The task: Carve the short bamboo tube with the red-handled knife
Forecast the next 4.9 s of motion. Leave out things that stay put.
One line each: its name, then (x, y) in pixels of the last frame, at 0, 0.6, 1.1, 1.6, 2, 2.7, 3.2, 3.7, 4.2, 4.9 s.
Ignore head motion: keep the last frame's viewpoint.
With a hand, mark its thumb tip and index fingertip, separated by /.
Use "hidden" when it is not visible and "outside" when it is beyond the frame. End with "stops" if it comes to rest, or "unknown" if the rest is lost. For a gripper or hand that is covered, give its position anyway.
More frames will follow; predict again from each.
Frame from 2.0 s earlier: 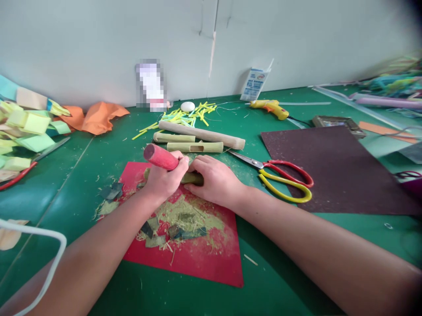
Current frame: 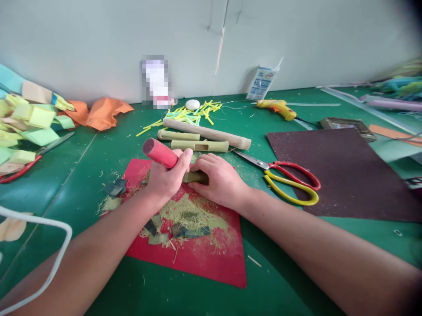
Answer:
red-handled carving knife: (166, 156) (175, 164) (168, 155) (174, 152) (173, 156) (170, 150) (177, 149) (173, 149) (174, 151) (169, 150)
left hand: (189, 150)/(184, 171) (195, 158)/(187, 172) (187, 157)/(183, 168) (191, 161)/(183, 172) (191, 157)/(185, 169) (189, 158)/(183, 167) (191, 163)/(181, 170) (190, 156)/(183, 167) (192, 156)/(184, 167) (189, 159)/(183, 169)

